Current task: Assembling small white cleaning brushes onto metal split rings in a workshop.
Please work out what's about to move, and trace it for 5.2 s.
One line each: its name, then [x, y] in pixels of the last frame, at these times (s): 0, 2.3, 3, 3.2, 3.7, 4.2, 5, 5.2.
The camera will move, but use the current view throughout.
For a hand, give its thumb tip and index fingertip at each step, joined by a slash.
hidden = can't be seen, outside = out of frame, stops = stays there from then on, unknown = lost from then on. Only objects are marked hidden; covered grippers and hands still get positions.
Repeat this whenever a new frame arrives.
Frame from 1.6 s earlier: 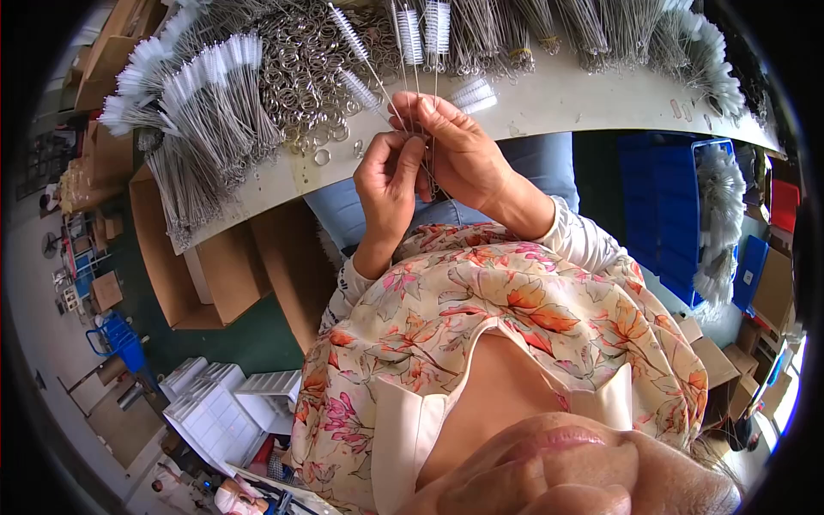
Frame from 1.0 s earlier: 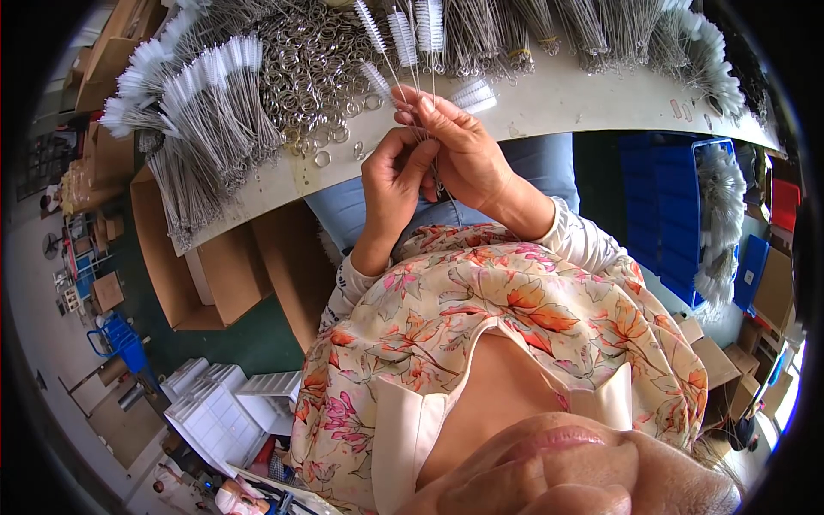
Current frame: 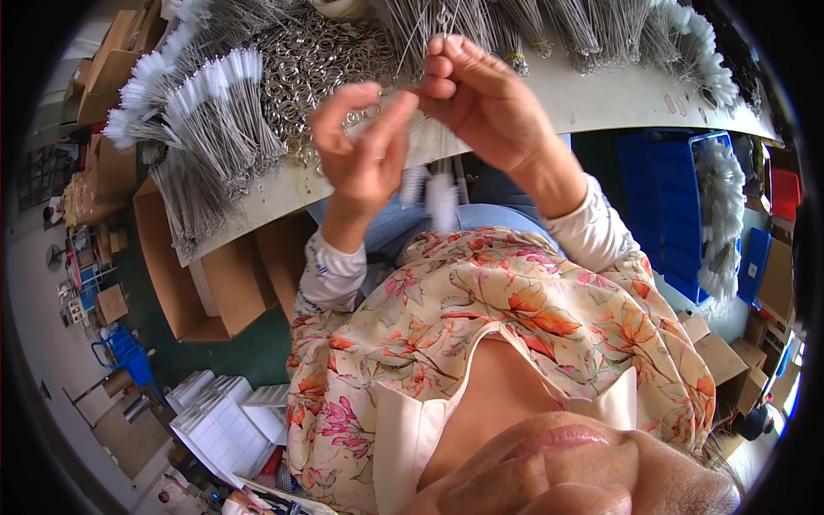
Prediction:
bunch of white wire brushes: [438, 135] [292, 135] [217, 108] [223, 106] [210, 121] [236, 98] [262, 77] [262, 75]
metal split ring: hidden [265, 134] [180, 124] [178, 98] [167, 106] [197, 88] [210, 74] [213, 70]
left hand: [403, 116]/[407, 99] [258, 140]/[258, 119] [189, 132]/[160, 108] [185, 116]/[155, 92] [170, 114]/[152, 82] [194, 102]/[188, 68] [189, 80]/[194, 51] [197, 81]/[200, 55]
right hand: [459, 45]/[436, 49] [319, 154]/[319, 151] [189, 87]/[195, 95] [182, 81]/[187, 93] [198, 109]/[192, 109] [210, 74]/[209, 78] [231, 70]/[199, 57] [237, 55]/[216, 44]

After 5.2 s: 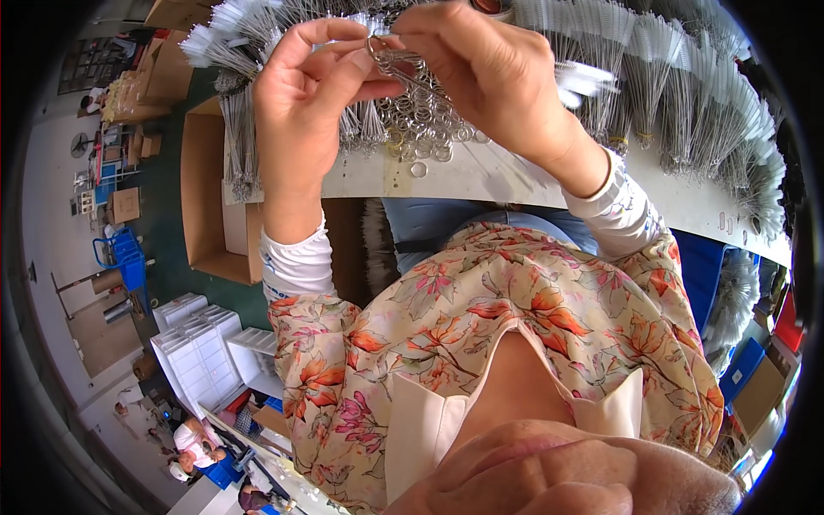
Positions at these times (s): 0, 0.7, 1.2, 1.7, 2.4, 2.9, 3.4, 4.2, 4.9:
bunch of white wire brushes: [435, 88] [430, 103] [405, 119] [360, 162] [313, 273] [389, 295] hidden hidden hidden
metal split ring: [377, 50] [387, 63] [382, 77] [351, 142] hidden hidden hidden hidden hidden
left hand: [358, 55]/[364, 23] [378, 75]/[374, 37] [342, 72]/[366, 60] [326, 145]/[340, 120] [318, 242]/[322, 239] [416, 277]/[415, 278] [270, 267]/[267, 265] outside outside
right hand: [415, 51]/[403, 31] [436, 69]/[416, 59] [418, 79]/[413, 88] [366, 140]/[362, 139] [434, 204]/[435, 201] [449, 221]/[449, 219] [442, 209]/[435, 205] outside outside

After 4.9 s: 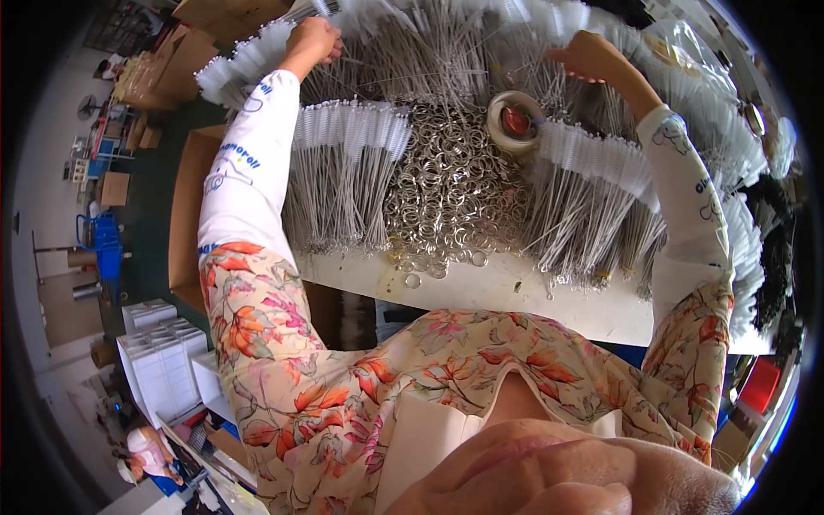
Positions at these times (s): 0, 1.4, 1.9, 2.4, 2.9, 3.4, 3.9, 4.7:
second bunch of white wire brushes: [324, 18] hidden [306, 16] [327, 54] [288, 165] [318, 182] [540, 130] [625, 291]
left hand: [337, 31]/[337, 39] [333, 62]/[322, 74] [315, 25]/[311, 33] [301, 91]/[309, 79] [284, 190]/[302, 188] [339, 185]/[357, 190] [553, 194]/[563, 167] [510, 312]/[516, 291]
right hand: [541, 55]/[573, 69] outside/[629, 0] [641, 67]/[646, 72] [617, 67]/[621, 69] [728, 117]/[734, 114] [773, 149]/[770, 151] [560, 199]/[539, 163] [566, 299]/[568, 298]

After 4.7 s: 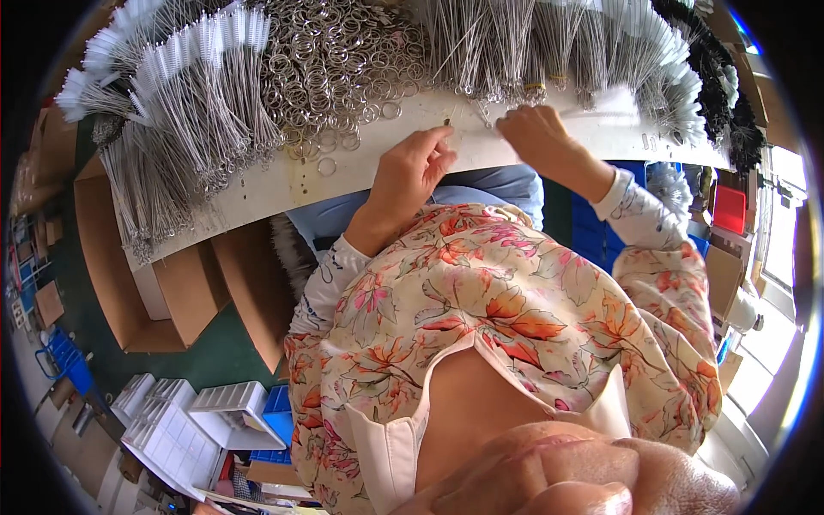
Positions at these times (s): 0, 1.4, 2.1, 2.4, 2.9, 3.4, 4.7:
second bunch of white wire brushes: [566, 113] [485, 101] [392, 86] [381, 107] [458, 127] [459, 152] [459, 152]
metal split ring: hidden [403, 90] [387, 78] [373, 92] hidden hidden hidden
left hand: [454, 160]/[450, 133] [394, 95]/[393, 71] [375, 92]/[375, 54] [365, 99]/[373, 65] [213, 83]/[197, 90] [127, 94]/[130, 91] [94, 180]/[97, 175]
right hand: [510, 130]/[511, 130] [419, 130]/[415, 116] [404, 76]/[391, 91] [395, 103]/[392, 110] [400, 147]/[388, 139] outside [706, 73]/[699, 72]

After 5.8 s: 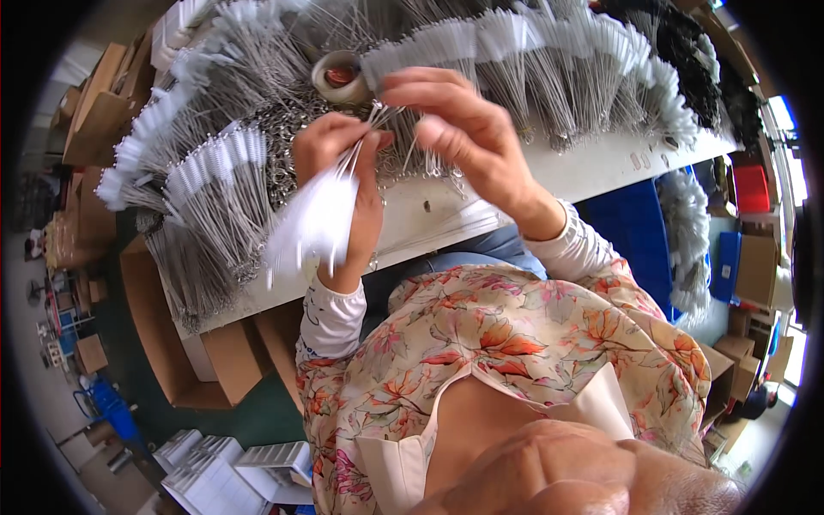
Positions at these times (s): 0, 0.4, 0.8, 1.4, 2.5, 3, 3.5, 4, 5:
second bunch of white wire brushes: [438, 232] [438, 232] [438, 232] [438, 232] [443, 212] [442, 208] [442, 208] [442, 208] [409, 227]
third bunch of white wire brushes: [337, 180] [453, 147] [469, 186] [592, 172] [498, 215] [498, 215] [498, 215] [498, 215] [478, 211]
left hand: [371, 134]/[364, 125] [426, 190]/[420, 162] [445, 240]/[410, 154] [392, 244]/[378, 230] [370, 217]/[360, 213] [318, 172]/[289, 162] [313, 186]/[285, 171] [316, 181]/[291, 172] [368, 225]/[374, 214]
right hand: [421, 131]/[397, 99] [454, 110]/[436, 107] [415, 211]/[409, 206] [521, 186]/[523, 185] [428, 240]/[431, 233] [427, 235]/[429, 228] [427, 230]/[429, 226] [429, 233]/[431, 227] [397, 239]/[399, 233]

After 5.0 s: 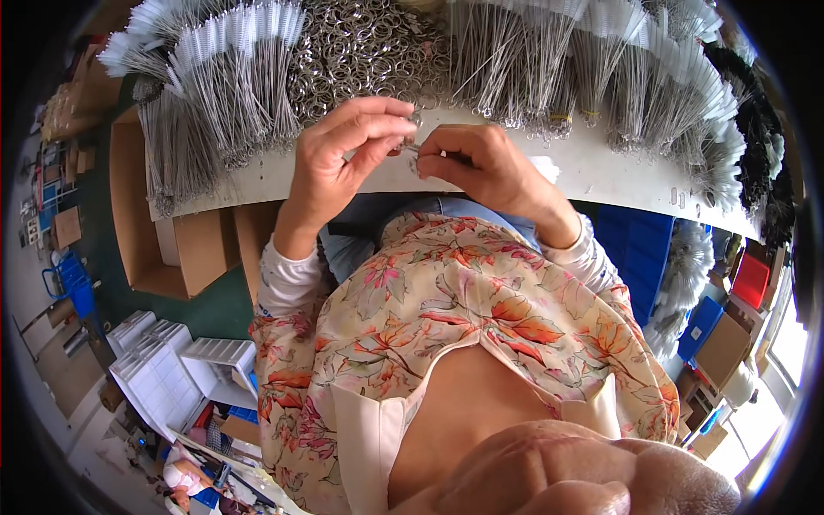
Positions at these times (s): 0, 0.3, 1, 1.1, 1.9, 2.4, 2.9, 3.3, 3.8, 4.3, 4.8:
second bunch of white wire brushes: [444, 154] [443, 182] [435, 151] [438, 149] [452, 144] [424, 106] [383, 111] [375, 116] [362, 167] [363, 182] [302, 233]
third bunch of white wire brushes: [530, 169] [485, 200] hidden hidden [533, 142] hidden hidden hidden [424, 145] [382, 165] [293, 238]
metal split ring: [413, 122] [398, 162] [427, 115] [427, 113] [418, 97] [410, 64] [386, 57] [378, 64] [367, 72] [357, 81] [246, 285]
left hand: [400, 135]/[413, 125] [378, 161]/[403, 146] [410, 124]/[414, 88] [413, 119]/[421, 79] [397, 102]/[416, 65] [390, 53]/[405, 59] [359, 47]/[373, 51] [319, 24]/[347, 19] [347, 144]/[355, 125] [341, 159]/[342, 146] [326, 267]/[232, 227]
right hand: [427, 162]/[430, 157] [430, 175]/[426, 194] [450, 113]/[434, 125] [449, 109]/[437, 119] [453, 107]/[442, 91] [453, 78]/[438, 77] [406, 70]/[393, 73] [370, 50]/[373, 57] [364, 49]/[370, 65] [317, 107]/[337, 118] [252, 302]/[259, 272]

